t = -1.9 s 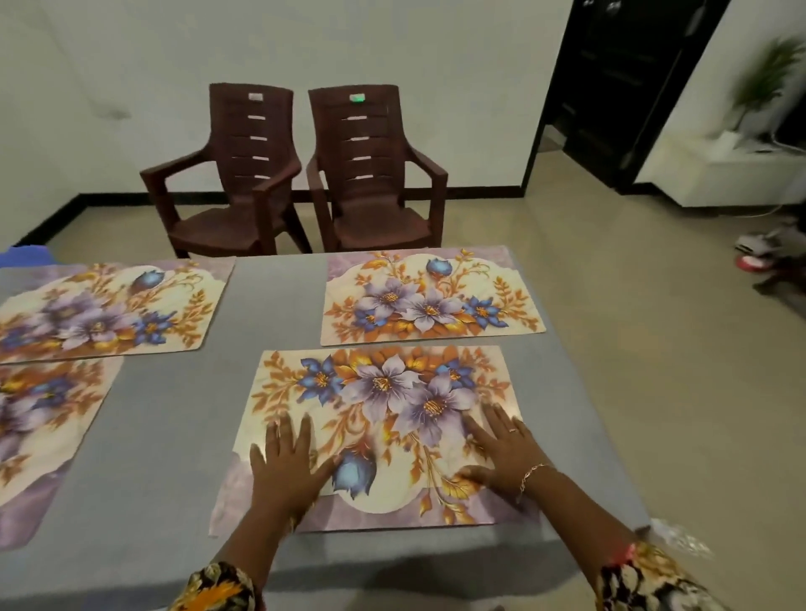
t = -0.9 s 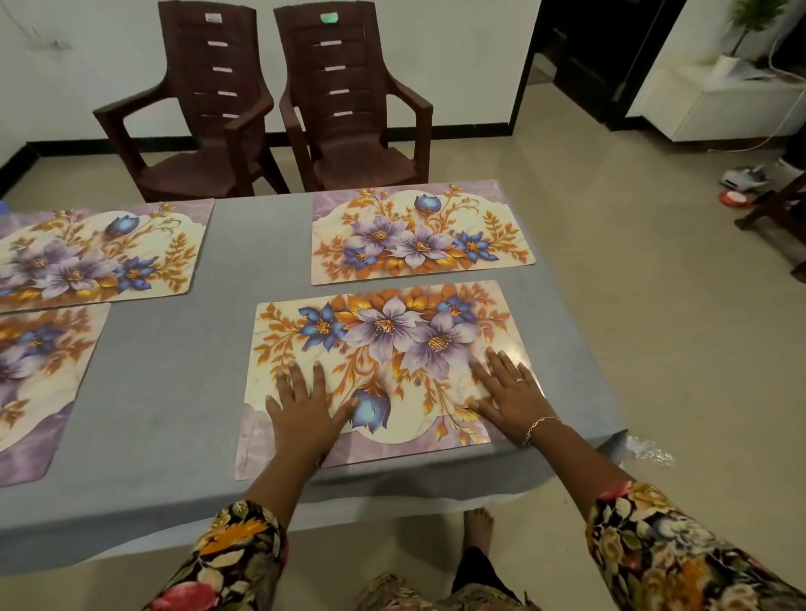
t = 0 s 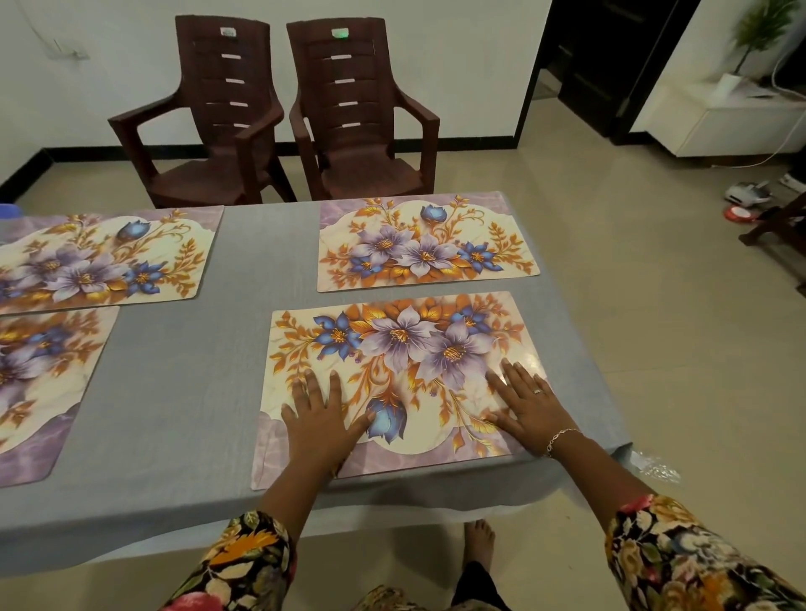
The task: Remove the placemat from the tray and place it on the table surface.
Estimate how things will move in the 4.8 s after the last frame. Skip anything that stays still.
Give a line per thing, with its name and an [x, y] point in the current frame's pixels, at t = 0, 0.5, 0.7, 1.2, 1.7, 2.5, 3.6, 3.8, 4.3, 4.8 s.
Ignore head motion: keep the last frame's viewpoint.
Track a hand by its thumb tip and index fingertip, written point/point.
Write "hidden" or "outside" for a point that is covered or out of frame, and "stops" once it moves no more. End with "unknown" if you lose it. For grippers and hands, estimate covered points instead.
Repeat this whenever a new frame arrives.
floral placemat: [403, 378] [400, 380] [393, 379] [388, 380] [385, 380] [411, 340] stops
floral placemat: [35, 384] [35, 384] [35, 384] [35, 384] [35, 384] [35, 384] [35, 384] [35, 384] outside outside
left hand: [376, 401]/[328, 367] [364, 410]/[321, 369] [355, 409]/[314, 369] [348, 410]/[310, 367] [341, 417]/[307, 375] [284, 465]/[254, 457] outside outside outside outside
right hand: [495, 412]/[493, 363] [491, 408]/[490, 362] [483, 409]/[481, 364] [474, 412]/[476, 366] [474, 411]/[477, 366] [409, 439]/[402, 403] [8, 451]/[17, 416] [7, 419]/[30, 401] outside/[6, 398] outside/[5, 370]

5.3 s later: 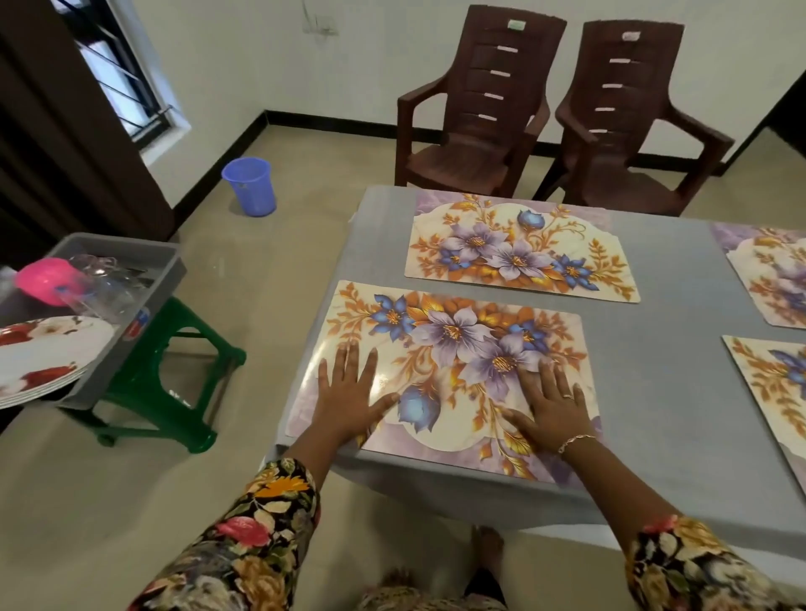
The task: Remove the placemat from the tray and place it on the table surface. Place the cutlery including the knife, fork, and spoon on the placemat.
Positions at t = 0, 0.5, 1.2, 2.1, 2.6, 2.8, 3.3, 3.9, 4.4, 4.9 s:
floral placemat: [447, 374] [445, 374] [456, 377] [439, 349] stops
left hand: [395, 392]/[368, 344] [395, 397]/[369, 347] [393, 394]/[371, 348] [296, 405]/[270, 371] [77, 429]/[50, 413] outside outside outside [15, 254]/[14, 257] [52, 245]/[48, 249]
right hand: [510, 407]/[522, 360] [516, 406]/[526, 367] [517, 408]/[528, 364] [409, 421]/[404, 388] [178, 373]/[191, 355] [114, 372]/[138, 357] [99, 335]/[101, 314] [89, 263]/[93, 251] [117, 256]/[122, 256] [133, 273]/[138, 271]

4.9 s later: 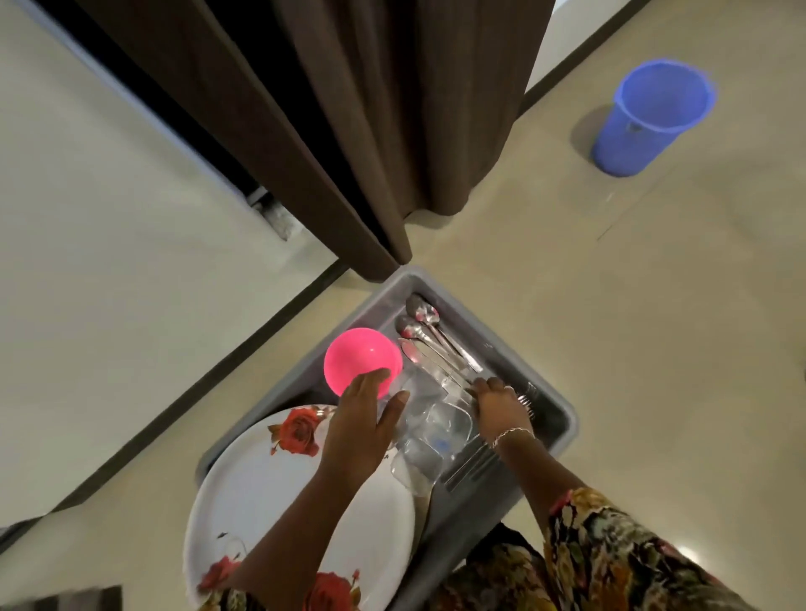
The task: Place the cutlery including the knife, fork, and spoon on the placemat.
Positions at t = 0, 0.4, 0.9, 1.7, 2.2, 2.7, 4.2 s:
left hand: [402, 393]/[388, 366] [410, 383]/[397, 365] [418, 390]/[405, 372] [422, 427]/[424, 408] outside unknown
right hand: [471, 401]/[474, 380] [464, 404]/[474, 373] [466, 407]/[468, 385] [503, 432]/[493, 438] outside unknown

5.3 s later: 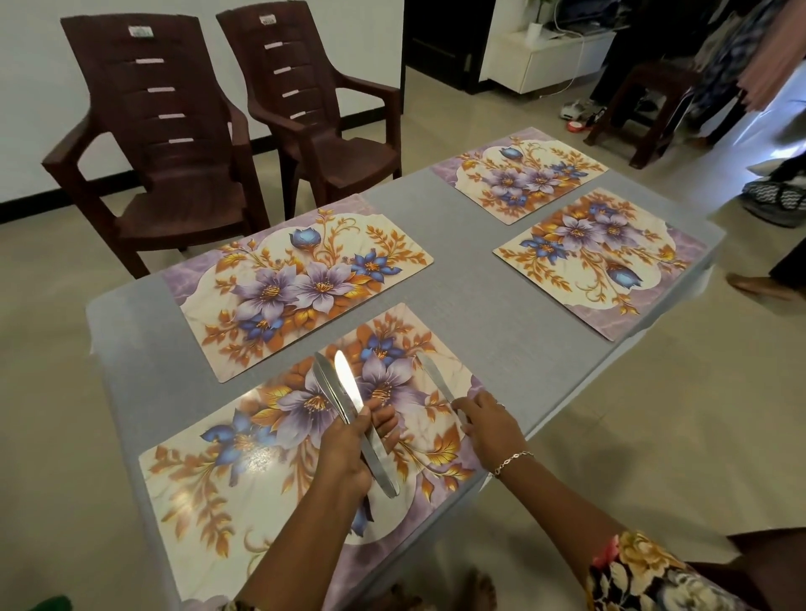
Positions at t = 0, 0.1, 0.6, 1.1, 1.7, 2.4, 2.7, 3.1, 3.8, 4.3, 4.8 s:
steel table knife: [365, 418] [364, 420] [366, 420] [460, 386] [676, 305] [679, 228] [660, 229] [649, 231] [642, 235] [651, 245] [651, 245]
steel table knife: [354, 421] [352, 422] [354, 421] [451, 386] [671, 305] [636, 223] [621, 223] [622, 225] [624, 223] [658, 219] [750, 197]
steel table knife: [350, 423] [348, 425] [350, 423] [446, 387] [663, 308] [637, 227] [623, 228] [625, 229] [627, 227] [657, 221] [747, 202]
left hand: [372, 407]/[385, 402] [371, 409]/[383, 405] [373, 407]/[383, 405] [468, 381]/[479, 374] [691, 301]/[705, 299] [650, 220]/[656, 214] [631, 220]/[638, 214] [632, 221]/[638, 215] [638, 218]/[638, 215] [654, 210]/[670, 213] [746, 192]/[754, 188]
right hand: [450, 424]/[449, 400] [449, 428]/[448, 401] [455, 420]/[444, 396] [506, 399]/[492, 391] [681, 316]/[682, 290] [693, 237]/[683, 232] [671, 231]/[663, 225] [658, 230]/[652, 225] [650, 252]/[648, 241] [703, 222]/[691, 226] [780, 188]/[761, 199]

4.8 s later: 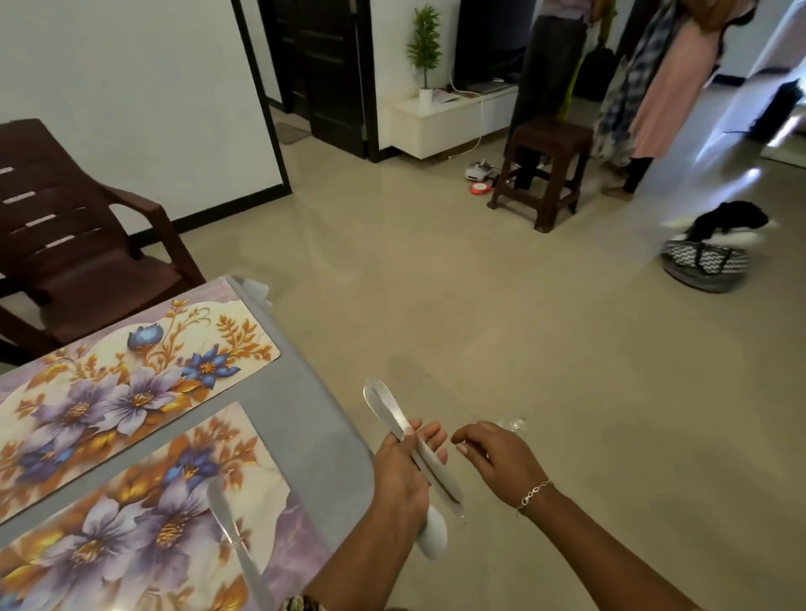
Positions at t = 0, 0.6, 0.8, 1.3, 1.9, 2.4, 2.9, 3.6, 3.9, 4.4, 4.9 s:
steel table knife: [417, 447] [403, 301] [372, 276] [278, 231] [176, 239] [56, 296] [26, 388] [33, 420] [35, 414] [44, 409] [44, 409]
steel table knife: [408, 459] [401, 291] [372, 264] [267, 220] [168, 239] [86, 273] [76, 299] [87, 346] [87, 344] [59, 352] outside
left hand: [414, 433]/[426, 427] [402, 293]/[407, 287] [370, 269]/[376, 261] [266, 231]/[262, 228] [160, 255]/[154, 256] [76, 299]/[70, 297] [72, 327]/[63, 328] [81, 367]/[80, 389] [83, 367]/[80, 385] [56, 377]/[48, 393] outside
right hand: [455, 437]/[451, 438] [414, 300]/[413, 300] [381, 279]/[380, 275] [289, 227]/[292, 226] [196, 233]/[192, 222] [77, 280]/[65, 267] [23, 358]/[18, 378] [35, 386]/[16, 415] [38, 381]/[16, 412] outside outside

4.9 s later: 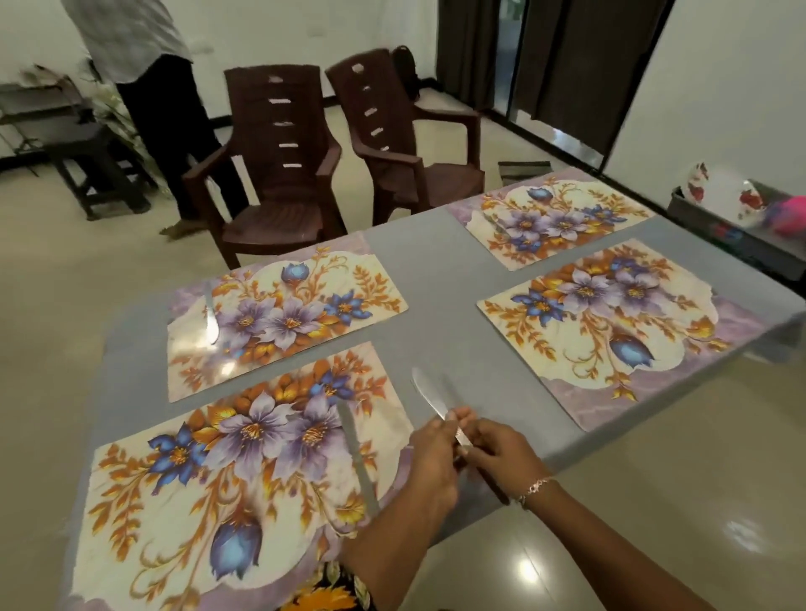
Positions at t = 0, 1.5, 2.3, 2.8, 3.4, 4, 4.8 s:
steel table knife: [460, 435] [611, 393] [692, 298] [671, 294] [665, 276] [665, 276] hidden
left hand: [455, 414]/[474, 412] [570, 391]/[541, 356] [673, 309]/[653, 277] [664, 322]/[646, 289] [744, 283]/[715, 272] outside outside
right hand: [454, 444]/[455, 445] [622, 409]/[632, 419] [712, 307]/[699, 303] [696, 340]/[689, 315] [765, 297]/[750, 294] outside outside

